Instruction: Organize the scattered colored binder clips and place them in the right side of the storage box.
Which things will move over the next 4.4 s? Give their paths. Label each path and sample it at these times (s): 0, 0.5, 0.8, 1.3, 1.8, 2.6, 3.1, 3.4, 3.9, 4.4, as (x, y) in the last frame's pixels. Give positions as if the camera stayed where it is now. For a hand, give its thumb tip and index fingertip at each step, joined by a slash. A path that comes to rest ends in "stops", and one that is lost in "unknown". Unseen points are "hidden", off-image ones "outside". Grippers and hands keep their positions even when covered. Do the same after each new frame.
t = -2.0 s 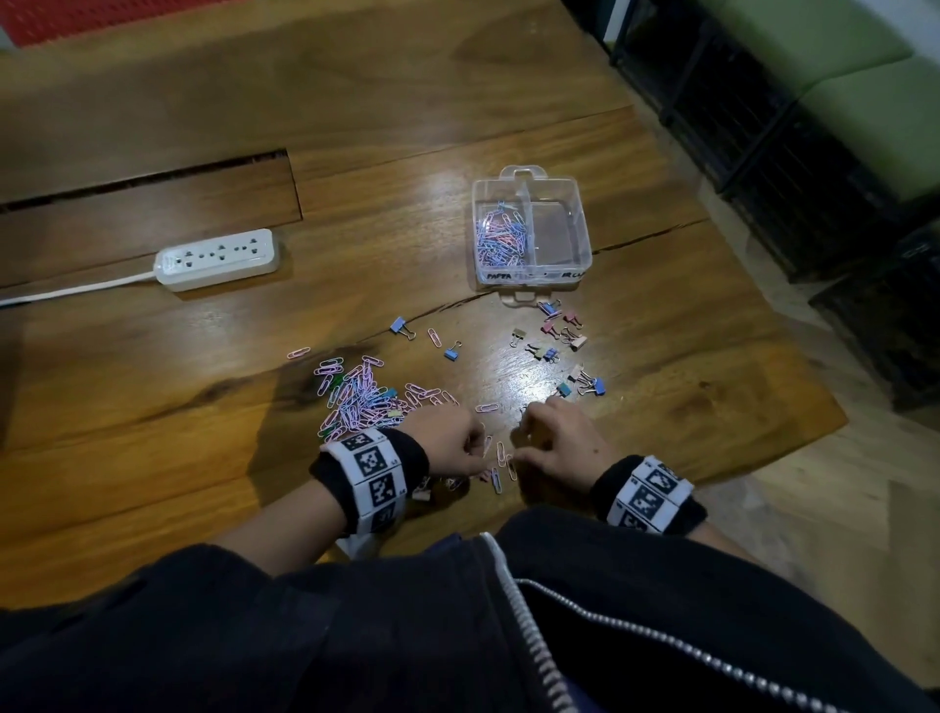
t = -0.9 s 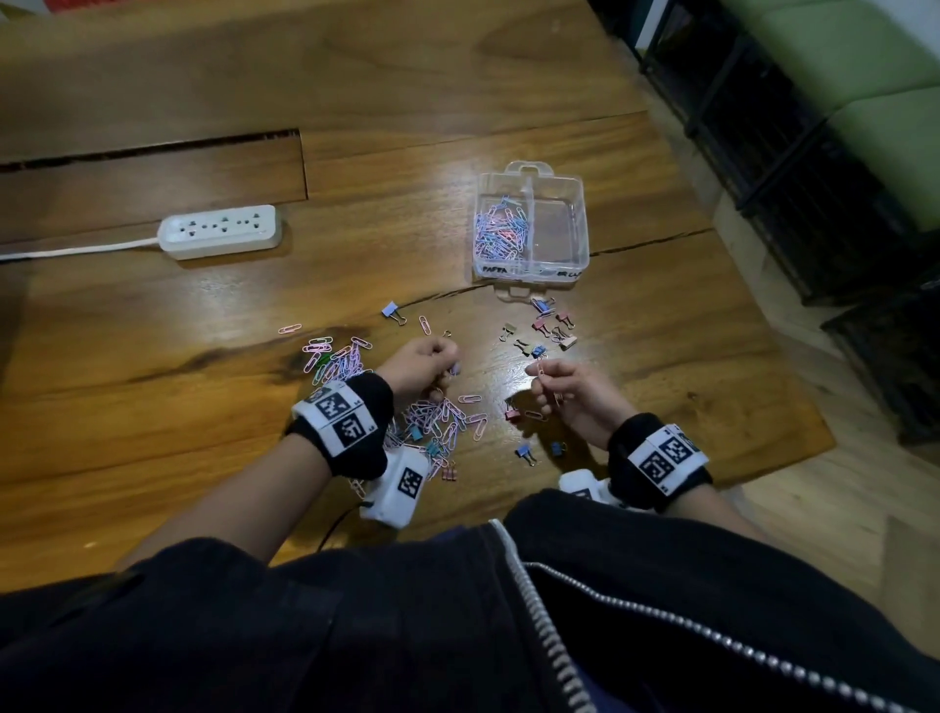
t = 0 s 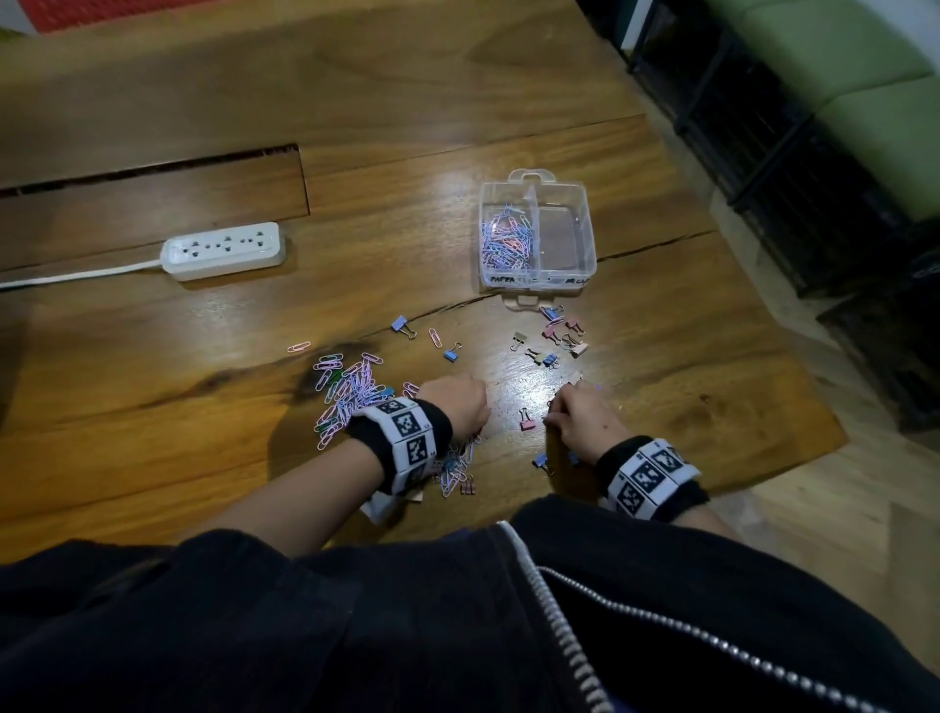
bunch of pastel paper clips: (435, 385) (416, 388) hidden hidden hidden hidden (442, 363) (474, 279) hidden hidden
small bunch of paper clips: (513, 404) (484, 411) (488, 404) (495, 392) (501, 380) (518, 295) (528, 243) hidden hidden hidden
left hand: (492, 396)/(472, 399) (427, 375)/(421, 368) (436, 377)/(427, 372) (463, 421)/(450, 400) (451, 381)/(446, 398) (468, 435)/(448, 400) (450, 358)/(448, 362) (477, 246)/(497, 255) (481, 251)/(490, 246) (479, 411)/(482, 355)
right hand: (545, 408)/(551, 413) (494, 412)/(481, 408) (450, 445)/(441, 409) (472, 401)/(480, 404) (507, 374)/(489, 380) (483, 402)/(485, 398) (530, 243)/(517, 249) (519, 212)/(503, 227) (515, 381)/(511, 371) (498, 423)/(481, 393)

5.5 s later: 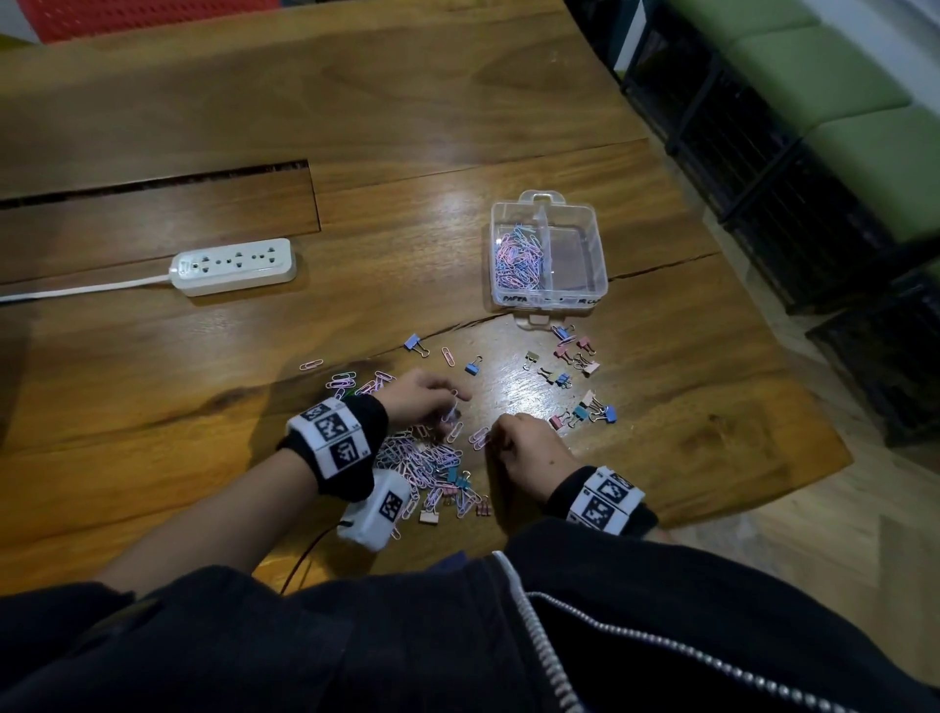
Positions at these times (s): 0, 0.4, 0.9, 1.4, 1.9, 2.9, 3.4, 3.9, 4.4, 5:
blue binder clip: (562, 334) (562, 334) (562, 334) (562, 334) (562, 334) (564, 327) (569, 346) (586, 341) (580, 330) (580, 330)
bunch of pastel paper clips: (449, 415) hidden hidden hidden hidden hidden hidden hidden (460, 355) hidden
left hand: (453, 399)/(469, 402) (486, 431)/(477, 419) (490, 433)/(481, 417) (477, 413)/(478, 410) (506, 356)/(501, 365) (532, 341)/(535, 336) (560, 355)/(557, 336) (554, 351)/(555, 344) (485, 330)/(482, 336) (439, 429)/(429, 417)
right hand: (503, 442)/(492, 426) (496, 452)/(486, 425) (512, 455)/(516, 433) (515, 447)/(511, 435) (507, 442)/(502, 429) (562, 319)/(580, 328) (567, 342)/(572, 343) (594, 325)/(594, 329) (547, 367)/(545, 369) (540, 397)/(538, 382)

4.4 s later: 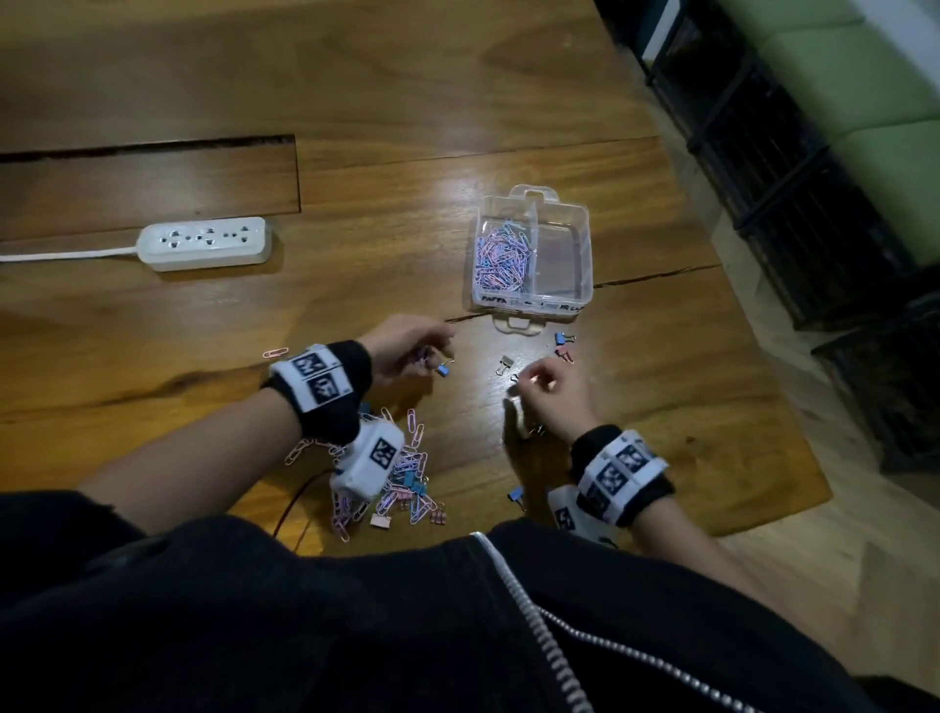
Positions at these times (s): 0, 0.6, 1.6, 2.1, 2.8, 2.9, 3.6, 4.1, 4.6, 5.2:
pale pink binder clip: (564, 380) (564, 380) (580, 374) hidden hidden hidden hidden (605, 394) stops
pink binder clip: (564, 354) (564, 354) (564, 354) (566, 359) (565, 372) (566, 372) (573, 386) stops
teal binder clip: hidden (409, 480) (409, 480) (409, 480) (451, 456) (456, 451) (457, 451) (460, 450) (479, 434) (490, 402)
bunch of pastel paper clips: (425, 357) hidden hidden hidden hidden hidden (376, 431) hidden hidden hidden
small bunch of paper clips: hidden hidden hidden hidden hidden hidden hidden (476, 462) (500, 436) hidden
left hand: (454, 332)/(448, 340) (397, 432)/(388, 419) (406, 428)/(402, 425) (401, 449)/(419, 419) (444, 436)/(423, 431) (441, 406)/(421, 423) (410, 395)/(395, 419) (430, 444)/(425, 414) (413, 398)/(407, 403) (399, 389)/(385, 401)
right hand: (518, 376)/(515, 377) (509, 406)/(510, 389) (567, 378)/(584, 371) (571, 371)/(575, 364) (571, 374)/(584, 379) (573, 375)/(587, 381) (578, 382)/(562, 381) (468, 437)/(448, 434) (486, 415)/(485, 397) (472, 444)/(443, 433)

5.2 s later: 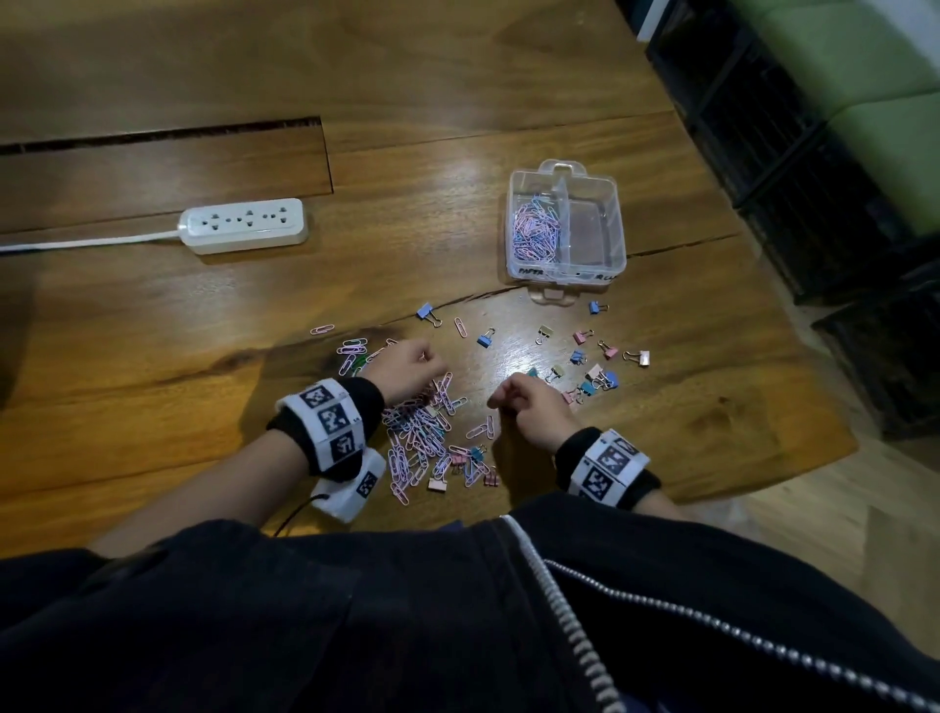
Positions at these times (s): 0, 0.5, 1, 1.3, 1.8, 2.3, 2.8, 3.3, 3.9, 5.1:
left hand: (449, 357)/(438, 369) (471, 399)/(455, 379) (472, 385)/(463, 395) (455, 358)/(457, 349) (470, 321)/(490, 316) (466, 335)/(452, 337) (342, 296)/(346, 314) (360, 350)/(354, 359) (363, 346)/(343, 356) (356, 317)/(354, 341)
right hand: (521, 408)/(493, 399) (477, 421)/(479, 409) (492, 426)/(486, 412) (493, 401)/(488, 400) (468, 430)/(460, 418) (496, 375)/(502, 387) (472, 348)/(467, 355) (366, 384)/(392, 342) (401, 369)/(418, 375) (394, 370)/(414, 365)

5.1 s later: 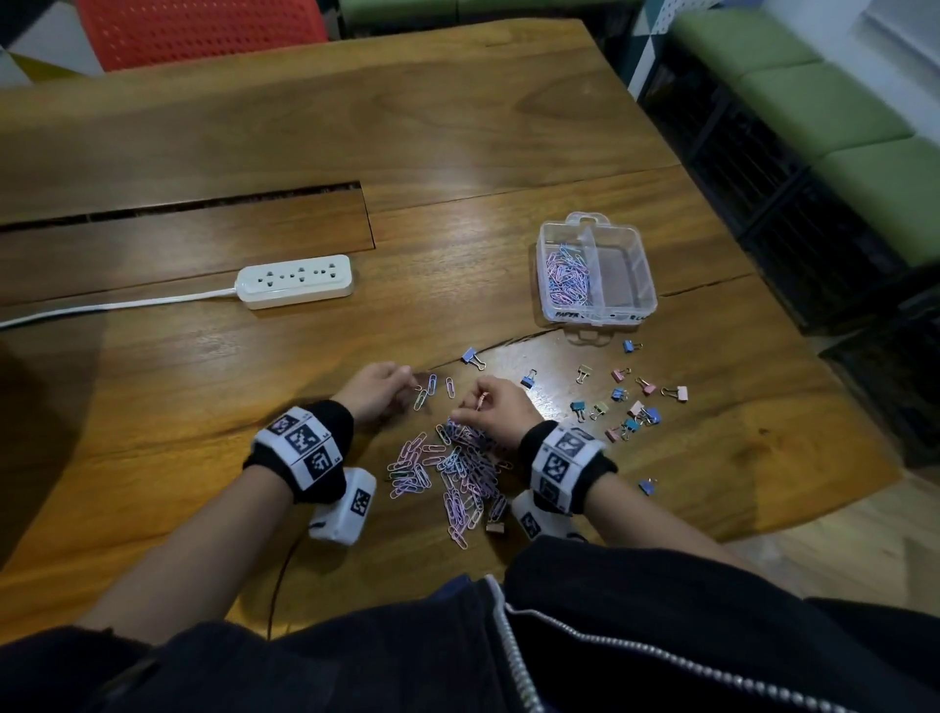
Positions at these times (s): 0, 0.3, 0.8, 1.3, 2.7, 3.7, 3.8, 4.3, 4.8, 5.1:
bunch of pastel paper clips: hidden hidden (386, 395) hidden hidden (575, 267) hidden hidden hidden hidden
left hand: (411, 364)/(411, 387) (382, 397)/(372, 386) (405, 377)/(401, 381) (432, 398)/(415, 386) (451, 382)/(438, 403) (577, 247)/(595, 253) (593, 241)/(598, 255) (532, 336)/(535, 330) (483, 450)/(494, 401) (485, 435)/(487, 429)
right hand: (448, 414)/(468, 408) (442, 430)/(451, 411) (462, 412)/(472, 423) (497, 394)/(516, 390) (498, 377)/(512, 389) (612, 276)/(602, 266) (621, 298)/(615, 290) (561, 394)/(552, 393) (519, 444)/(492, 406) (514, 439)/(505, 426)

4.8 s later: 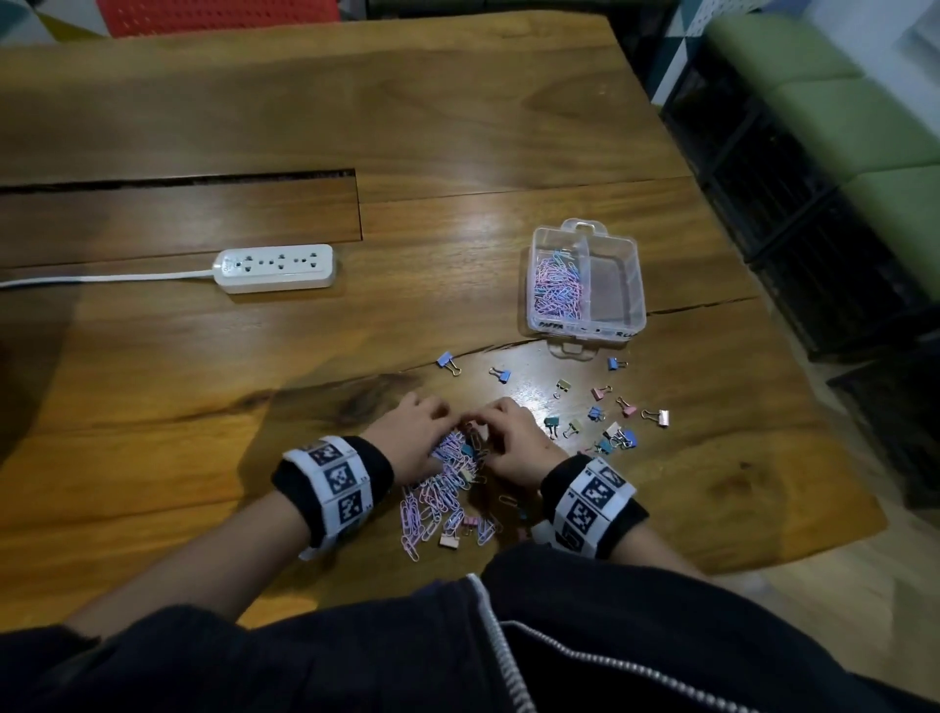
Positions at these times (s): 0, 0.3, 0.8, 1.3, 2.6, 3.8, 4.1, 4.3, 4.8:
teal binder clip: (468, 450) (468, 450) (468, 450) (470, 447) (448, 379) stops
bunch of pastel paper clips: hidden hidden (424, 441) hidden hidden (393, 447) (413, 455) hidden hidden
left hand: (446, 460)/(465, 409) (449, 444)/(454, 437) (433, 425)/(443, 422) (470, 438)/(466, 432) (377, 502)/(380, 448) (409, 420)/(420, 436) (434, 479)/(435, 450) (435, 492)/(446, 447) (445, 462)/(429, 471)
right hand: (484, 457)/(462, 414) (480, 451)/(472, 436) (496, 438)/(491, 432) (488, 440)/(498, 437) (501, 420)/(500, 411) (489, 436)/(492, 436) (449, 476)/(462, 458) (464, 461)/(469, 465) (499, 441)/(483, 433)

